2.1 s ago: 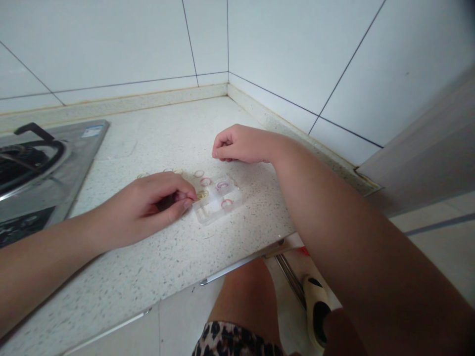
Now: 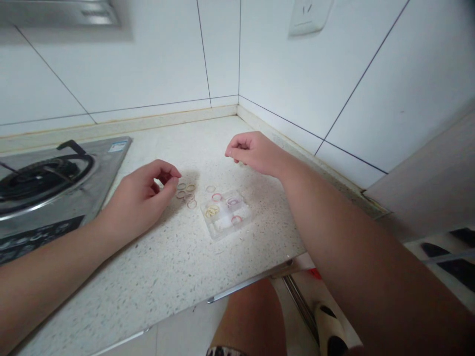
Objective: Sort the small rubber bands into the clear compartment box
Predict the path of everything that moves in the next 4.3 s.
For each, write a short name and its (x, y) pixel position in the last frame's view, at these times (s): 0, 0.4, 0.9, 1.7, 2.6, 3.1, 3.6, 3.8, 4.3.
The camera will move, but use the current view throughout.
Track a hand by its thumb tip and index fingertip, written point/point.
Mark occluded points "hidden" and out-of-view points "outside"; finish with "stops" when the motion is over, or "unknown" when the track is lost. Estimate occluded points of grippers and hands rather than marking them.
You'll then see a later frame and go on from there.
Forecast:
pale pink rubber band: hidden (189, 190) (189, 191) (201, 186) (199, 189) (202, 186) (205, 178) stops
left hand: (179, 180)/(178, 180) (190, 193)/(192, 192) (189, 193)/(189, 193) (199, 192)/(197, 191) (196, 192)/(194, 192) (196, 195)/(197, 194) (196, 202)/(199, 201) (196, 204)/(199, 204) (196, 208)/(198, 208)
right hand: (227, 153)/(228, 157) (228, 155)/(228, 159) (228, 158)/(230, 163) (205, 185)/(207, 182) (200, 195)/(202, 194) (203, 185)/(202, 186) (205, 181)/(204, 183) stops

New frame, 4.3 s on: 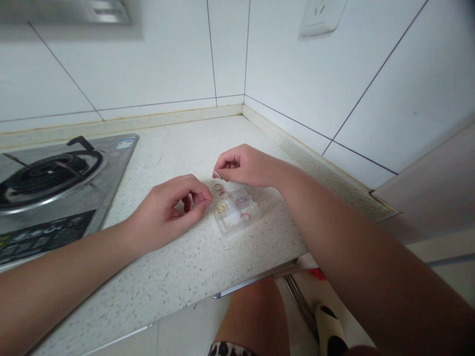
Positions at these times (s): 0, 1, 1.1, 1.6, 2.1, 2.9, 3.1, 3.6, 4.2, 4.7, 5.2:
pale pink rubber band: (216, 175) (218, 176) (218, 177) (219, 181) (219, 183) (218, 189) stops
left hand: (205, 205)/(207, 205) (206, 209)/(209, 209) (206, 210)/(208, 209) (206, 211)/(209, 210) (206, 214)/(211, 213) (207, 218)/(211, 215) (207, 217)/(211, 216) stops
right hand: (216, 177)/(215, 179) (219, 176)/(219, 180) (220, 177)/(219, 180) (221, 179)/(222, 183) (223, 180)/(224, 183) (227, 182)/(228, 184) stops

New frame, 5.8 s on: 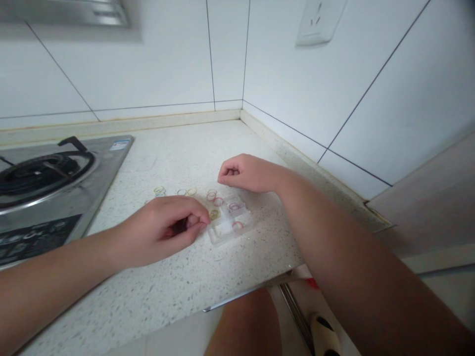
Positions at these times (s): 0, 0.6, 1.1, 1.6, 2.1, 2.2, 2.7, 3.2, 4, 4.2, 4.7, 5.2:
pale green rubber band: hidden hidden hidden hidden (189, 198) (190, 199) (198, 190) (203, 191) (200, 183) (204, 189) (212, 201) (213, 204)
left hand: (199, 225)/(206, 227) (203, 221)/(216, 213) (213, 215)/(223, 210) (193, 198)/(199, 192) (186, 204)/(195, 200) (186, 203)/(194, 201) (191, 194)/(193, 195) (197, 187)/(201, 195) (195, 182)/(197, 188) (191, 186)/(195, 189) (191, 192)/(192, 194) (192, 193)/(193, 195)
right hand: (221, 182)/(221, 185) (222, 176)/(223, 179) (222, 171)/(223, 174) (224, 167)/(225, 171) (227, 167)/(226, 170) (226, 167)/(226, 170) (227, 165)/(227, 169) (222, 168)/(223, 172) (201, 182)/(203, 183) (207, 191)/(208, 190) (215, 201)/(217, 199) (217, 204)/(219, 201)

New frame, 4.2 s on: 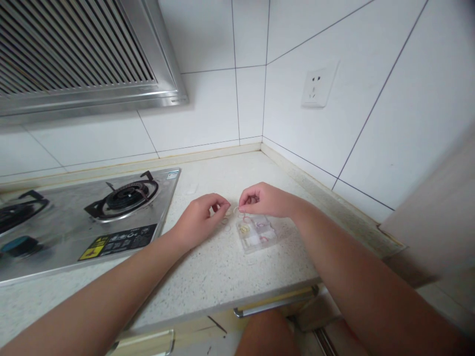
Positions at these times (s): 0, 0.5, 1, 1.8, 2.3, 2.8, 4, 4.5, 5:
pale green rubber band: (237, 210) (242, 220) (243, 222) (252, 237) (252, 243) stops
left hand: (228, 207)/(230, 210) (227, 211)/(227, 213) (227, 213)/(227, 215) (229, 216)/(229, 218) (227, 226)/(230, 227) (225, 231)/(228, 233) stops
right hand: (240, 211)/(240, 211) (245, 219)/(246, 218) (247, 222)/(247, 220) (253, 236)/(250, 233) (247, 201)/(249, 204) stops

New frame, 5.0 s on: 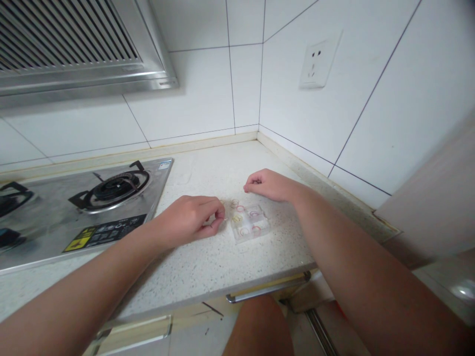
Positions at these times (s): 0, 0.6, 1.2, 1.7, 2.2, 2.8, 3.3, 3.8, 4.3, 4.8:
pink rubber band: (223, 221) (225, 221) (225, 221) (225, 221) (225, 221) (225, 222) (225, 223) (224, 226) (226, 229) (226, 231)
left hand: (217, 221)/(219, 221) (219, 224)/(222, 226) (219, 224)/(228, 223) (220, 224)/(228, 223) (220, 222)/(228, 220) (220, 223)/(228, 222) (221, 225)/(226, 225) (220, 229)/(226, 229) (221, 233)/(228, 232) (221, 235)/(227, 235)

